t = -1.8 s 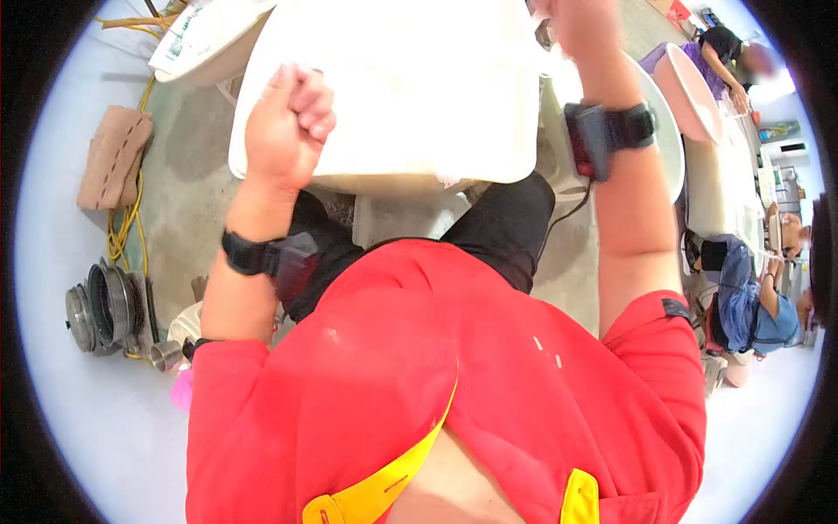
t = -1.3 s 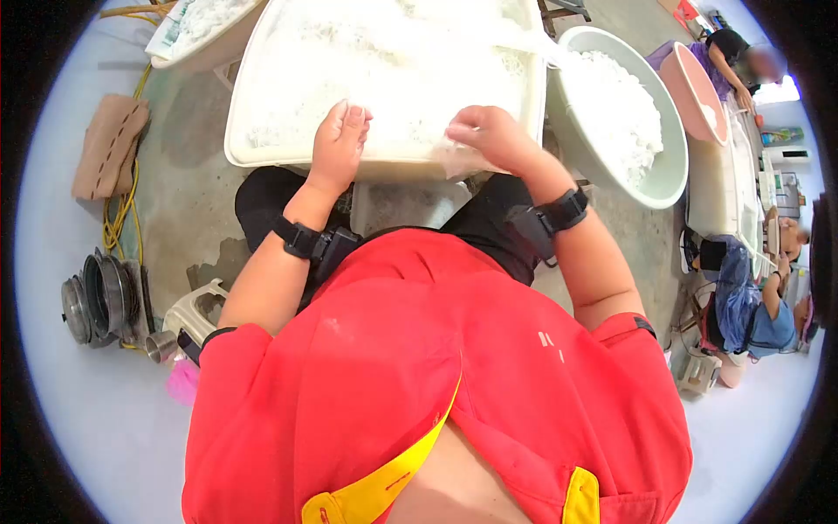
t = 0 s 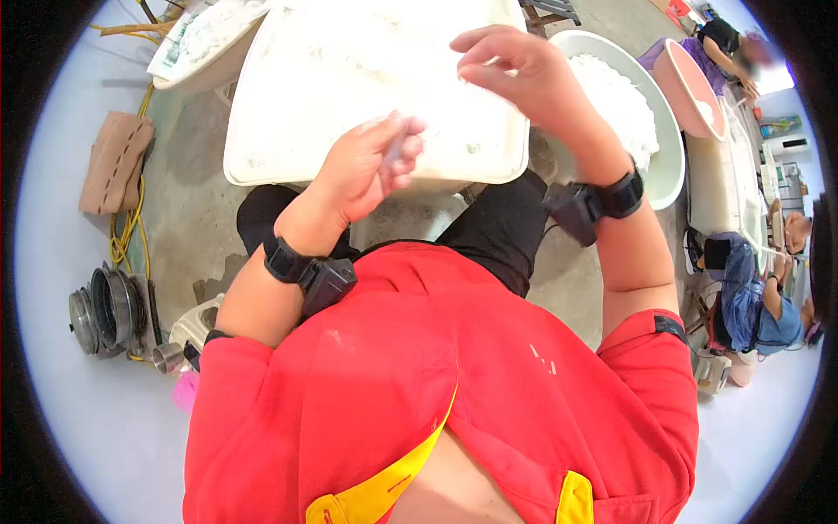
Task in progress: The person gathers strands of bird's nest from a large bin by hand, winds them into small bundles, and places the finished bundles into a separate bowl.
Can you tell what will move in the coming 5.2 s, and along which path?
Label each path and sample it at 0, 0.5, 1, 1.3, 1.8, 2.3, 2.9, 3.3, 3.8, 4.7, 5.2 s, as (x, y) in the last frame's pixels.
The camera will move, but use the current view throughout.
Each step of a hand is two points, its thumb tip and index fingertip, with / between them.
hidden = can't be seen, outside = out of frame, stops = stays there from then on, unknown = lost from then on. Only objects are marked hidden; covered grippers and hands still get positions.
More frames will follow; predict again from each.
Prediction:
small white strand bundle: (426, 98) (424, 51) (150, 33) (377, 28) (440, 152) (466, 109) (452, 139) (503, 105) (596, 108) hidden hidden
small white strand bundle: hidden hidden hidden hidden hidden hidden hidden hidden (430, 171) (472, 115) (460, 133)
left hand: (397, 111)/(416, 126) outside unknown
right hand: (466, 76)/(464, 68) (426, 88)/(413, 96) outside outside (436, 166)/(422, 141) (465, 111)/(452, 104) (446, 139)/(443, 142) (521, 80)/(505, 84) (576, 102)/(584, 104) (473, 111)/(457, 112) (455, 132)/(453, 138)

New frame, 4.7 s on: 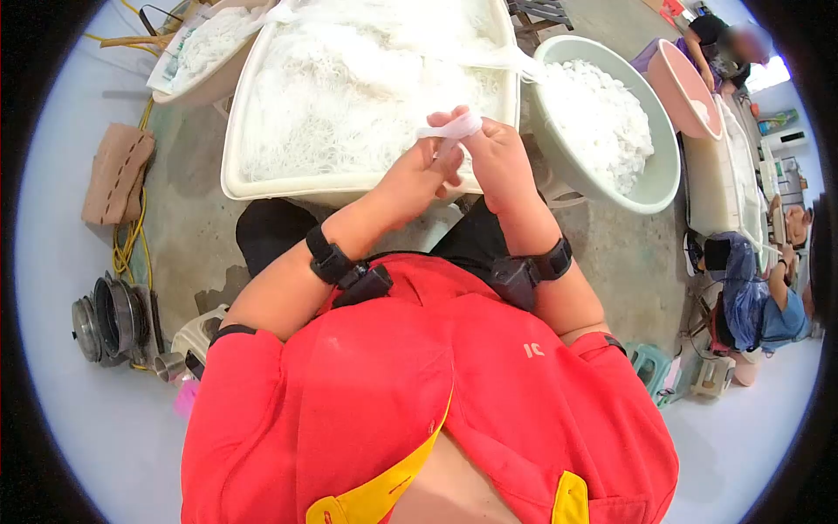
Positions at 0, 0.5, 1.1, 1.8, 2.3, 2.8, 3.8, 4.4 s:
small white strand bundle: (454, 127) (442, 146) (493, 135) hidden hidden hidden hidden hidden
small white strand bundle: hidden hidden hidden (399, 158) (444, 149) (354, 98) (353, 153) (351, 88)
left hand: (460, 153)/(463, 157) (431, 128)/(425, 135) (450, 178)/(448, 194) (332, 98)/(345, 119) (420, 198)/(419, 169) (236, 55)/(254, 72) (266, 133)/(275, 140) (267, 131)/(275, 137)
right hand: (454, 123)/(439, 124) (436, 145)/(436, 150) (516, 89)/(505, 94) (428, 158)/(418, 145) (449, 125)/(441, 118) (427, 111)/(429, 118) (431, 164)/(458, 167) (423, 18)/(427, 24)

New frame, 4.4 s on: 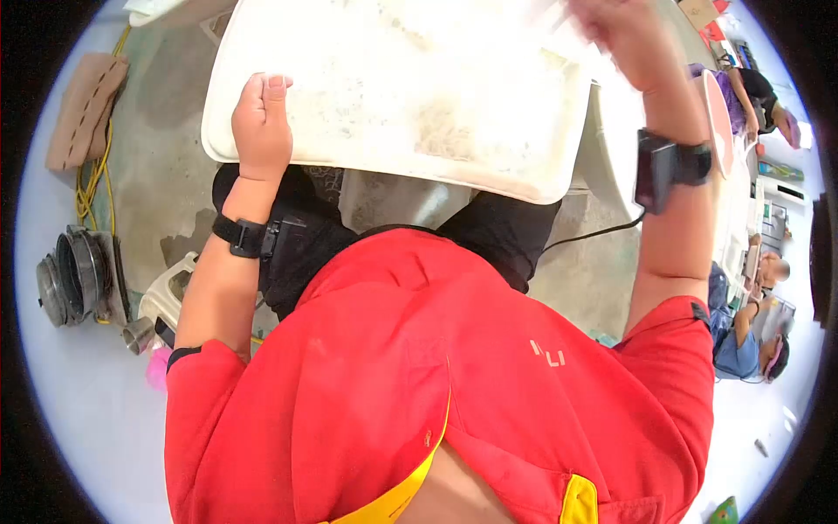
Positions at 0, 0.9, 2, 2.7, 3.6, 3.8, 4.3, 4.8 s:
small white strand bundle: (426, 46) (661, 7) (507, 178) (531, 210) (558, 179) (545, 187) (597, 175) hidden
left hand: (278, 77)/(287, 84) (278, 77)/(284, 86) (479, 102)/(514, 127) (523, 175)/(517, 185) (542, 182)/(514, 188) (548, 162)/(530, 162) (535, 226)/(526, 229) (573, 154)/(550, 201)

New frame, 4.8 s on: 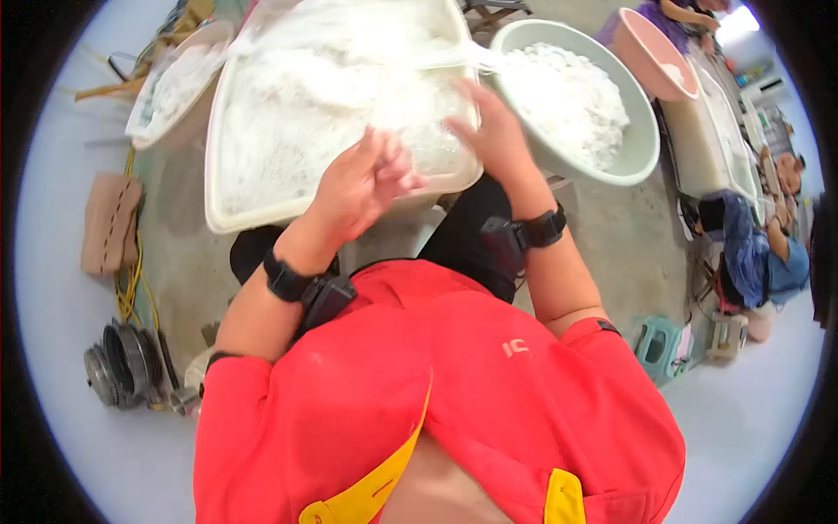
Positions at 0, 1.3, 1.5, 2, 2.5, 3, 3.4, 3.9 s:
thin wisp of white strands: hidden (512, 66) (516, 52) (455, 103) (437, 203) (447, 187) stops
long thick hank of white strands: (426, 55) (426, 55) (426, 55) (426, 55) (426, 55) (426, 55) (423, 56) (412, 42)
left hand: (367, 123)/(380, 162) (403, 123)/(395, 125) (371, 52)/(375, 59) (352, 115)/(360, 99) (277, 173)/(284, 154) (273, 163)/(275, 154) (280, 172)/(267, 139) (286, 168)/(274, 147)
right hand: (451, 135)/(457, 106) (530, 29)/(488, 24) (565, 25)/(522, 20) (464, 101)/(472, 114) (440, 192)/(439, 200) (514, 169)/(509, 170) (484, 80)/(490, 40) (492, 32)/(494, 34)

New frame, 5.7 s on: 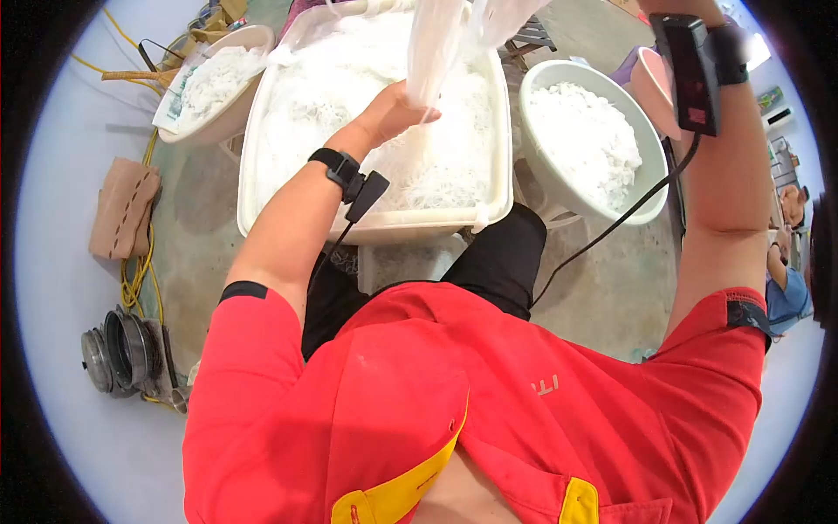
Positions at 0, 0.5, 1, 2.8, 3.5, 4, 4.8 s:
long thick hank of white strands: hidden hidden (349, 7) (439, 5) (442, 59) outside (443, 51)

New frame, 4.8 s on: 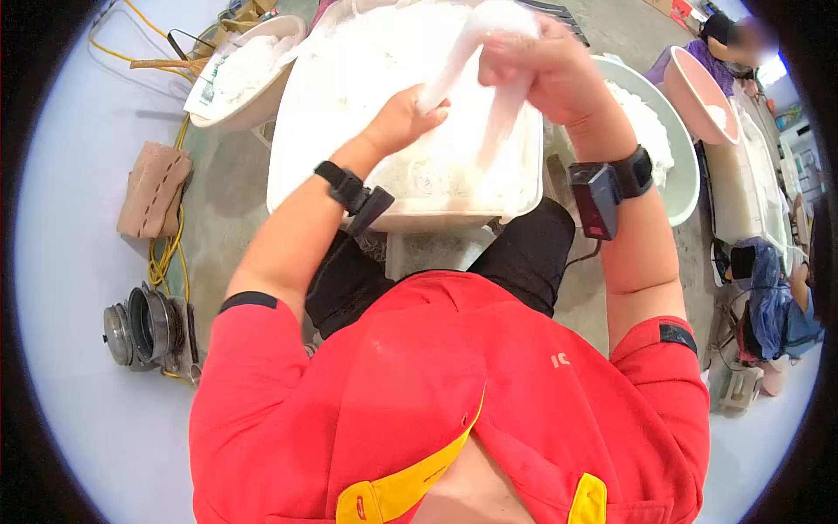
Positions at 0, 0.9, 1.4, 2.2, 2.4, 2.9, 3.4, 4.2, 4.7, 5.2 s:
long thick hank of white strands: (469, 39) (420, 39) (478, 31) (431, 46) (432, 51) (418, 19) (408, 44) (430, 50) (438, 41) (466, 20)
left hand: (441, 110)/(439, 100) (387, 33)/(409, 14) (383, 102)/(379, 96) (409, 53)/(407, 48) (427, 46)/(427, 34) (290, 43)/(299, 37) (373, 4)/outside (283, 31)/(291, 25) (419, 38)/(419, 31) (397, 118)/(393, 112)
right hand: (493, 42)/(481, 47) (449, 127)/(442, 77) outside (424, 111)/(423, 77) (424, 87)/(424, 83) (682, 22)/(652, 24) (476, 117)/(478, 68) (605, 8)/(592, 18) (451, 115)/(448, 73) outside

